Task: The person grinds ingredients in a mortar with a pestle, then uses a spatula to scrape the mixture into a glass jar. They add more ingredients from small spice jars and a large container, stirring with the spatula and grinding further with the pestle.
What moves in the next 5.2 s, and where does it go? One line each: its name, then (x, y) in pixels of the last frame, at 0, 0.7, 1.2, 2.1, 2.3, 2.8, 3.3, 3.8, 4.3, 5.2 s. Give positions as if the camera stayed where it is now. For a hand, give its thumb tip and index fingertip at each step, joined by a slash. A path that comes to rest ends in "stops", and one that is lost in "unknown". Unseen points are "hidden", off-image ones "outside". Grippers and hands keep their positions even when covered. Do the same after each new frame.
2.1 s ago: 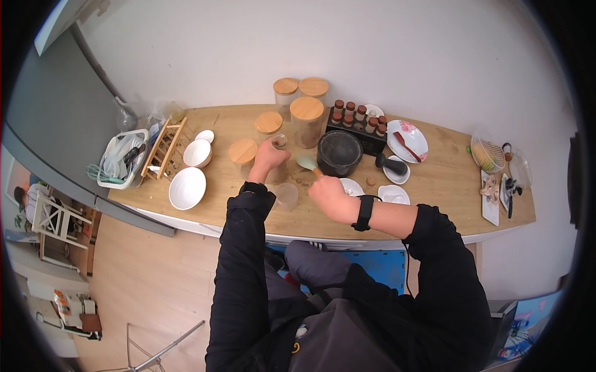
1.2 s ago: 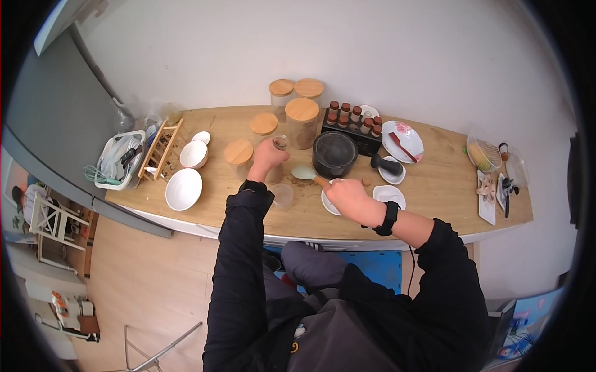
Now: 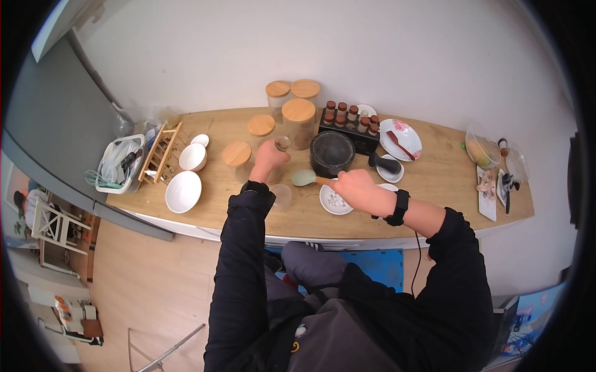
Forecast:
green silicone spatula with wooden handle: (322, 180) (324, 178) (323, 184) (328, 215) (322, 217) (317, 218) (310, 206) (309, 201) (309, 209) (299, 201)
right hand: (345, 191)/(342, 188) (345, 195)/(343, 192) (340, 204)/(337, 200) (342, 224)/(340, 227) (330, 231)/(325, 232) (323, 233)/(318, 238) (312, 223)/(310, 230) (310, 220)/(307, 222) (311, 228)/(308, 232) (304, 219)/(299, 225)

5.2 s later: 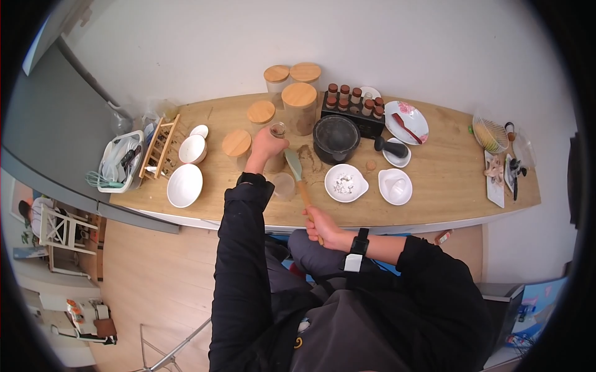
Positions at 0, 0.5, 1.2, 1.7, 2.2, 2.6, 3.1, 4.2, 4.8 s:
green silicone spatula with wooden handle: (303, 190) (307, 184) (308, 183) (326, 169) (369, 139) (429, 134) (420, 132) stops
brown spice tube cap: (333, 87) (333, 87) (333, 87) (333, 87) (333, 87) (333, 87) (333, 87) (322, 93) (320, 81)
left hand: (285, 144)/(281, 136) (286, 144)/(280, 135) (287, 144)/(281, 136) (288, 140)/(284, 136) (292, 142)/(288, 136) (293, 142)/(288, 137) (294, 143)/(288, 136) (332, 103)/(327, 89) (336, 90)/(337, 88)
right hand: (309, 208)/(304, 215) (311, 203)/(307, 209) (315, 198)/(310, 206) (336, 190)/(332, 195) (379, 166)/(373, 171) (424, 140)/(422, 146) (416, 141)/(415, 145) (366, 126)/(367, 126) (356, 130)/(353, 129)

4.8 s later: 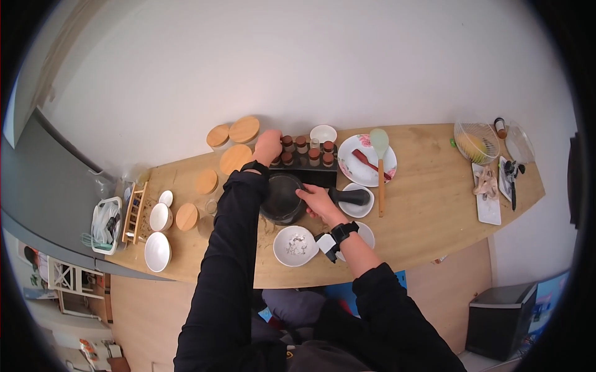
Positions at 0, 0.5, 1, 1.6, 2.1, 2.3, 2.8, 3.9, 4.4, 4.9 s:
glass spice tube: (264, 149) (265, 144) (270, 169) (289, 188) (296, 200) (304, 189) (303, 199) (302, 197) (300, 197) (293, 203)
brown spice tube cap: (257, 138) (254, 128) (263, 162) hidden hidden hidden hidden hidden hidden hidden
left hand: (278, 142)/(280, 138) (255, 131)/(255, 124) (265, 174)/(270, 160) (277, 174)/(272, 178) (284, 173)/(287, 171) (293, 180)/(296, 170) (297, 184)/(298, 176) (289, 189)/(289, 182) (289, 183)/(281, 185) (286, 188)/(280, 190)
right hand: (297, 190)/(300, 185) (298, 191)/(300, 186) (272, 189)/(279, 160) (280, 203)/(283, 183) (285, 211)/(291, 198) (295, 203)/(301, 188) (292, 209)/(297, 194) (295, 209)/(299, 195) (292, 210)/(297, 196) (283, 214)/(283, 214)

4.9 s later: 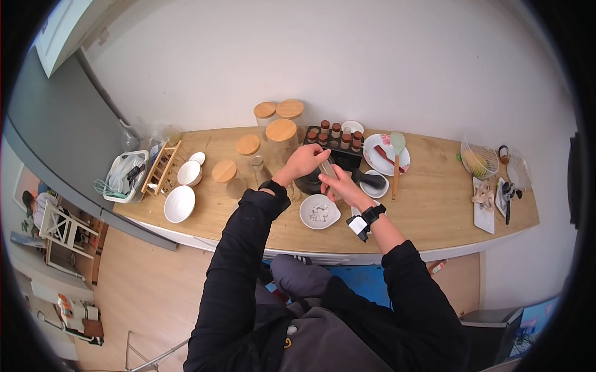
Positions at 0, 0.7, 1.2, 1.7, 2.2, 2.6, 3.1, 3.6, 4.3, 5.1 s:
glass spice tube: (328, 170) (323, 173) (329, 167) (326, 161) (320, 156) (317, 155) (318, 151) (317, 148) (316, 149) (321, 151)
left hand: (328, 152)/(320, 157) (313, 150)/(304, 164) (303, 155)/(299, 169) (300, 153)/(295, 164) (301, 155)/(297, 162) (302, 156)/(298, 163) (307, 154)/(313, 140) (306, 150)/(311, 140) (306, 151)/(311, 142) (308, 154)/(317, 143)
right hand: (324, 171)/(321, 174) (327, 171)/(324, 172) (330, 171)/(336, 164) (326, 165)/(333, 155) (316, 157)/(326, 150) (310, 158)/(322, 153) (309, 156)/(320, 151) (310, 156)/(319, 151) (308, 156)/(315, 149) (312, 155)/(321, 151)

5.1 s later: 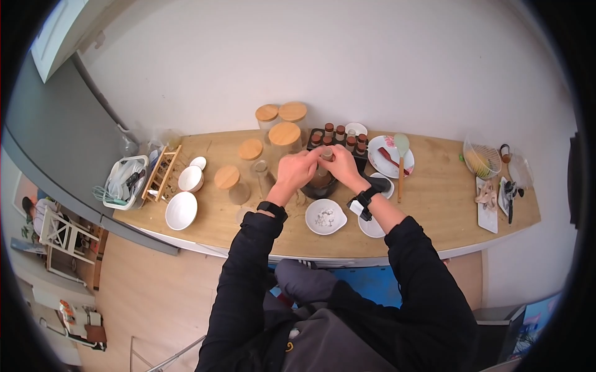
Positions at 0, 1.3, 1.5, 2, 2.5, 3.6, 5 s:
glass spice tube: (327, 155) (328, 150) (327, 152) (331, 150) (337, 154) (338, 154) (333, 168)
left hand: (314, 160)/(324, 148) (309, 164)/(315, 152) (310, 164)/(315, 153) (310, 163)/(316, 152) (306, 152)/(307, 146) (316, 151)/(318, 154) (312, 152)/(317, 162)
right hand: (318, 160)/(327, 155) (318, 151)/(328, 148) (319, 152)/(328, 151) (321, 151)/(329, 150) (345, 144)/(343, 149) (348, 145)/(345, 147) (342, 173)/(343, 164)

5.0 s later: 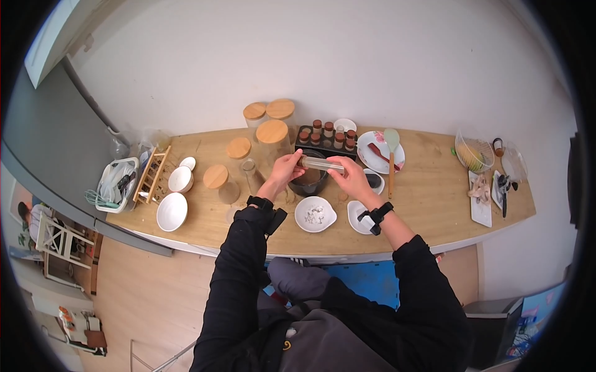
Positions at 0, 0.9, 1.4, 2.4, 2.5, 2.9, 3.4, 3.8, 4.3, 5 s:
glass spice tube: (321, 165) (320, 169) (321, 172) (321, 173) (321, 173) (323, 174) (331, 145) (334, 130) (327, 131) (327, 130)
brown spice tube cap: (301, 163) (303, 163) (308, 153) (311, 155) (311, 155) (312, 156) (327, 135) (338, 117) (328, 124) (328, 125)
left hand: (299, 149)/(305, 159) (302, 150)/(308, 154) (304, 150)/(310, 149) (312, 151)/(314, 161) (311, 147)/(313, 157) (312, 146)/(313, 160) (307, 152)/(302, 148) (301, 163)/(290, 164) (304, 164)/(293, 167) (308, 169)/(294, 167)
right hand: (330, 170)/(331, 160) (329, 167)/(328, 169) (327, 166)/(322, 178) (324, 175)/(325, 181) (324, 176)/(325, 181) (329, 169)/(318, 183) (326, 153)/(330, 153) (328, 131)/(339, 120) (323, 138)/(331, 124) (324, 143)/(327, 132)

